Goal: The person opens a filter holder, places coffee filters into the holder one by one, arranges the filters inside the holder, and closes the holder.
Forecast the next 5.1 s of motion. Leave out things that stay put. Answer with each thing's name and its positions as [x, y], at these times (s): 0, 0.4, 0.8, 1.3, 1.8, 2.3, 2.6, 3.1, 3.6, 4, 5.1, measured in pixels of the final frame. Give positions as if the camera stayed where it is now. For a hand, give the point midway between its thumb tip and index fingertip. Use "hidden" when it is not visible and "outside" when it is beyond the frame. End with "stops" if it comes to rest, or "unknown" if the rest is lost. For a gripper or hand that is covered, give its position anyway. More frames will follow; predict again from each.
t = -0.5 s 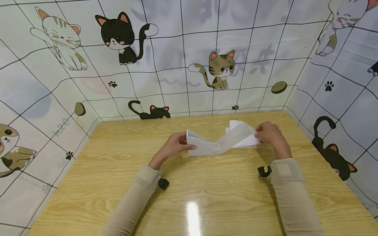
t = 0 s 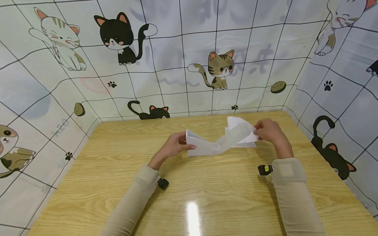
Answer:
white paper coffee filter: [240, 130] [240, 126] [239, 120] [238, 114] [235, 111] [224, 115] [217, 119] [210, 125] [205, 129] [203, 130] [201, 132]
right hand: [257, 131] [258, 126] [258, 122] [258, 115] [255, 112] [243, 115] [237, 118] [229, 122] [223, 126] [220, 128] [217, 132]

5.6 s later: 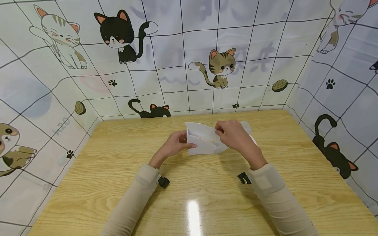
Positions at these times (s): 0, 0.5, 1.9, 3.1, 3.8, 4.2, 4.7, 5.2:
white paper coffee filter: [202, 130] [201, 130] [201, 133] [200, 135] [199, 136] [200, 137] [199, 139] [200, 141]
right hand: [218, 132] [218, 132] [216, 135] [214, 137] [213, 138] [213, 139] [212, 141] [213, 143]

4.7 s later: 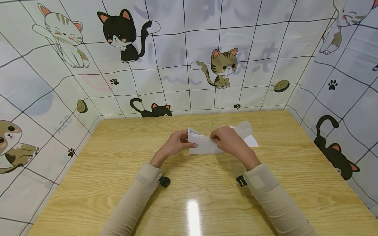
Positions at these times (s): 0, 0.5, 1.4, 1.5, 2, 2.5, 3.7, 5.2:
right hand: [214, 140] [214, 142] [217, 142] [217, 142] [219, 136] [225, 128] [251, 113] [254, 131]

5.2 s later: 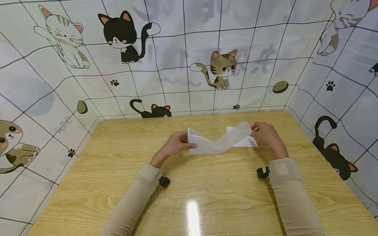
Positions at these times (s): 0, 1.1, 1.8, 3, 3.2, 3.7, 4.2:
white paper coffee filter: [243, 141] [243, 142] [241, 143] [241, 134] [241, 133] [242, 127] [242, 123]
right hand: [253, 132] [252, 138] [253, 140] [255, 133] [254, 132] [255, 126] [256, 122]

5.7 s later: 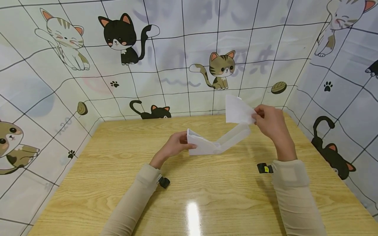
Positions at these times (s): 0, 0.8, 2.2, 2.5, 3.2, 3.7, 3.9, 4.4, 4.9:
white paper coffee filter: [237, 111] [234, 111] [213, 122] [209, 123] [202, 127] stops
right hand: [255, 114] [252, 113] [231, 121] [227, 123] [219, 128] [216, 129] [216, 130] [215, 131] [215, 133]

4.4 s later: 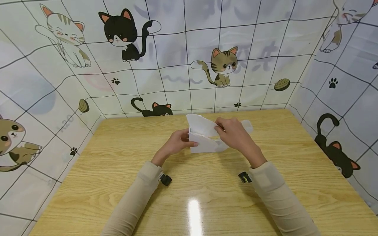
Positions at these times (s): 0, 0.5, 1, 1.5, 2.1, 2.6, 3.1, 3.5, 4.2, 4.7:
white paper coffee filter: [201, 126] [201, 127] [202, 127] [202, 129] [201, 130] [201, 132] [201, 134] [201, 135] stops
right hand: [217, 129] [217, 131] [217, 129] [216, 130] [216, 130] [215, 132] [216, 134] [215, 135] [214, 137] [214, 138]

